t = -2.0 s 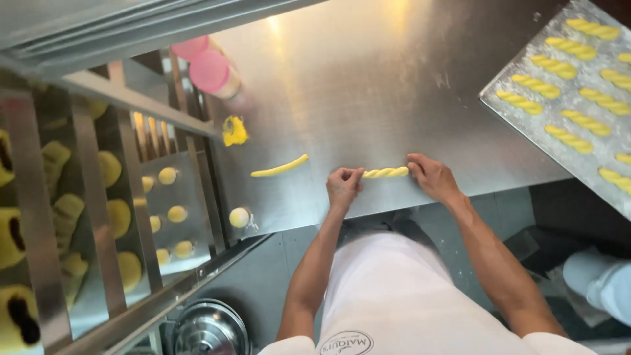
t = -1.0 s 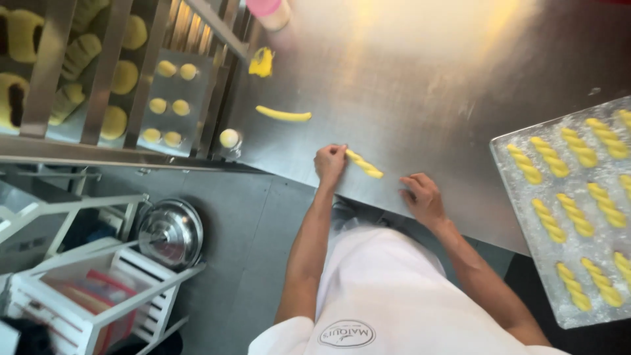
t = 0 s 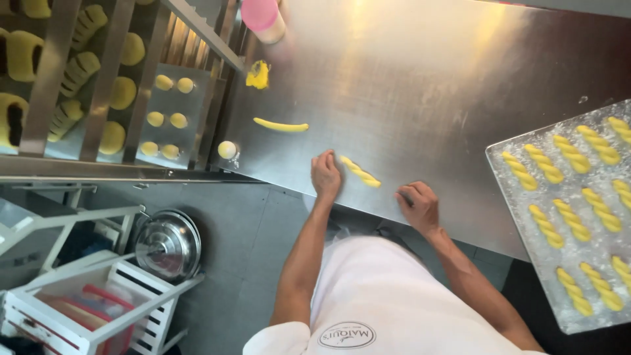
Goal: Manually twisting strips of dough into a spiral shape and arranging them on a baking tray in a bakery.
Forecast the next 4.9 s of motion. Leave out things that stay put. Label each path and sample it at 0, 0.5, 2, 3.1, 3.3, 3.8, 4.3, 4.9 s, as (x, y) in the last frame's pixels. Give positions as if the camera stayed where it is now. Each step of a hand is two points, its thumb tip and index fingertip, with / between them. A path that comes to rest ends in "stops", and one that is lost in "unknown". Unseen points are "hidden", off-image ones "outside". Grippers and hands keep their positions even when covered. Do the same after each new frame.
yellow dough twist: (360, 172) (357, 172) (387, 171) (374, 140) (379, 139) (379, 158) (386, 181) (381, 182)
left hand: (329, 155)/(332, 154) (331, 165)/(341, 157) (368, 179)/(371, 171) (346, 142)/(346, 135) (366, 138)/(362, 122) (363, 166)/(367, 153) (364, 174)/(371, 166) (360, 181)/(363, 173)
right hand: (396, 192)/(399, 191) (388, 185)/(392, 185) (400, 195)/(403, 175) (373, 98)/(374, 85) (382, 120)/(384, 106) (393, 165)/(392, 153) (394, 198)/(402, 178) (386, 203)/(396, 186)

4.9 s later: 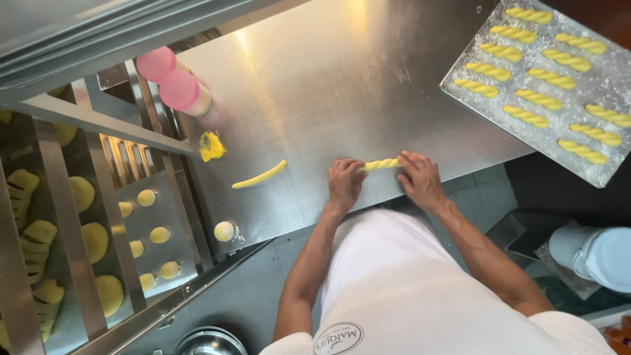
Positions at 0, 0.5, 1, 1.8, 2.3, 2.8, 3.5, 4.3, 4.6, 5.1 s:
yellow dough twist: (382, 164) (384, 161) (383, 162) (384, 165) (381, 164) (382, 158) (389, 152) (390, 155) (392, 156) (525, 101)
left hand: (364, 175)/(363, 166) (362, 166)/(364, 162) (377, 180)/(373, 154) (366, 179)/(365, 160) (366, 172)/(369, 165) (366, 166)/(367, 157) (366, 153)/(370, 148) (369, 159)/(374, 145) (373, 161)/(378, 147) (507, 110)/(515, 102)
right hand: (399, 178)/(397, 158) (400, 182)/(401, 161) (393, 181)/(394, 157) (401, 188)/(402, 164) (395, 182)/(395, 157) (398, 166)/(393, 152) (406, 167)/(408, 146) (409, 166)/(409, 148) (409, 169)/(410, 148) (529, 114)/(529, 105)

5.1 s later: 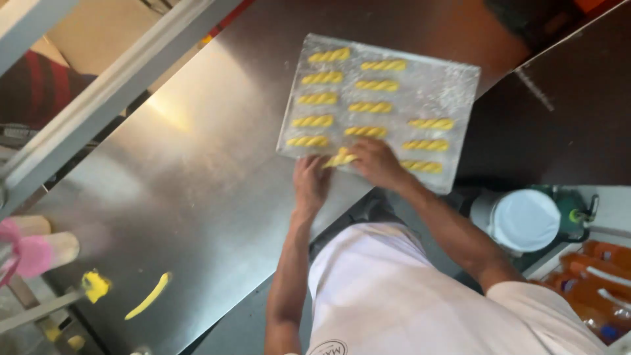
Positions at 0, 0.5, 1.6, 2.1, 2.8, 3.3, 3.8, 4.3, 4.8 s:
yellow dough twist: (341, 158) (450, 104) (446, 103) (449, 95) hidden hidden hidden hidden hidden
yellow dough strip: (150, 298) (150, 298) (150, 298) (150, 298) (150, 298) (164, 302) (234, 218) (243, 221) (235, 222)
left hand: (330, 171)/(331, 163) (434, 110)/(437, 99) (421, 110)/(427, 103) (387, 144)/(388, 133) outside (162, 318)/(136, 309) (209, 251)/(208, 239) (225, 255)/(215, 246) outside
right hand: (353, 165)/(349, 157) (461, 107)/(459, 98) (465, 109)/(462, 98) (466, 124)/(472, 111) (190, 280)/(175, 267) (140, 324)/(132, 329) (224, 215)/(221, 215) (205, 217)/(195, 207) (200, 236)/(199, 236)

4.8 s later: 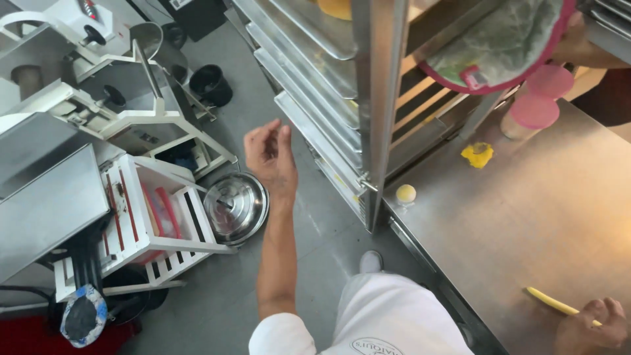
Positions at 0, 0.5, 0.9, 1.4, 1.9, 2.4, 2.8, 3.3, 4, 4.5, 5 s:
yellow dough strip: (559, 306) (565, 316) (565, 316) (565, 316) (565, 316) (565, 316) (559, 309) (537, 315) (550, 323) (582, 299) (563, 317)
left hand: (283, 131)/(281, 127) (283, 178)/(271, 184) (283, 126)/(281, 113) (303, 42)/(304, 41) (308, 200)/(314, 197) (517, 298)/(526, 288) (559, 313)/(563, 304) (536, 307)/(543, 304) (556, 305)/(565, 300) (567, 283)/(569, 280) (548, 297)/(545, 290)
right hand: (604, 305)/(606, 304) (606, 295)/(621, 298) (627, 307)/outside (613, 322)/outside (605, 300)/(620, 296) outside (614, 302)/outside (594, 312)/(615, 313) outside outside (608, 320)/outside

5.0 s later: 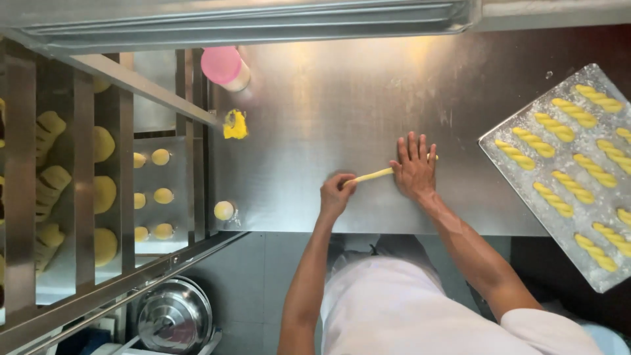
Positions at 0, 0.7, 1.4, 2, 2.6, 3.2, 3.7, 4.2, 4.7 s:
yellow dough strip: (385, 172) (390, 168) (397, 202) (386, 180) (382, 151) (382, 161) (391, 178) (392, 190) (399, 190)
left hand: (356, 181)/(353, 177) (354, 189)/(353, 183) (352, 217)/(354, 208) (352, 190)/(348, 181) (349, 181)/(345, 174) (350, 188)/(348, 184) (349, 202)/(349, 196) (412, 233)/(419, 231) (434, 216)/(438, 214)
right hand: (390, 161)/(400, 140) (393, 128)/(401, 117) (407, 229)/(431, 213) (434, 178)/(429, 179) (425, 158)/(422, 147) (399, 130)/(412, 116) (409, 200)/(433, 184) (438, 201)/(437, 196) (440, 218)/(439, 202)

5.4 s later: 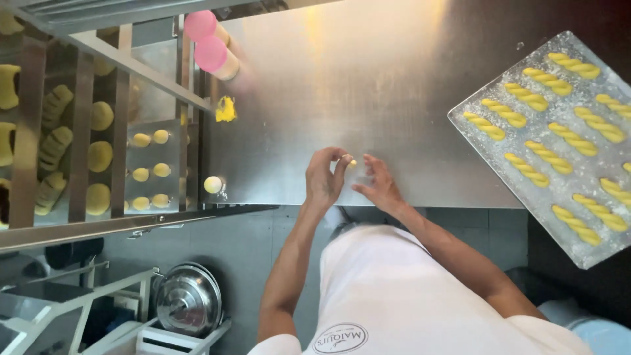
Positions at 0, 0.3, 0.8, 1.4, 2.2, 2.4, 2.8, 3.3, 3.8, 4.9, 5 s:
yellow dough strip: (352, 163) (350, 168) (371, 181) (377, 178) (376, 171) (379, 171) (379, 171) (379, 170) (379, 169) stops
left hand: (351, 157)/(345, 156) (331, 153)/(331, 150) (348, 174)/(348, 174) (357, 172)/(354, 175) (351, 165)/(355, 169) (355, 168)/(354, 165) (358, 167)/(355, 165) (357, 165)/(357, 167) (356, 162)/(349, 167) (349, 172)/(356, 164) (346, 169)/(354, 159)
right hand: (354, 186)/(366, 159) (351, 176)/(360, 161) (392, 189)/(394, 175) (400, 176)/(400, 173) (406, 179)/(404, 175) (413, 183)/(409, 182) (413, 182)/(410, 182) (412, 181)/(409, 181) (413, 179)/(411, 179) (407, 172)/(405, 170) (407, 167)/(406, 166)

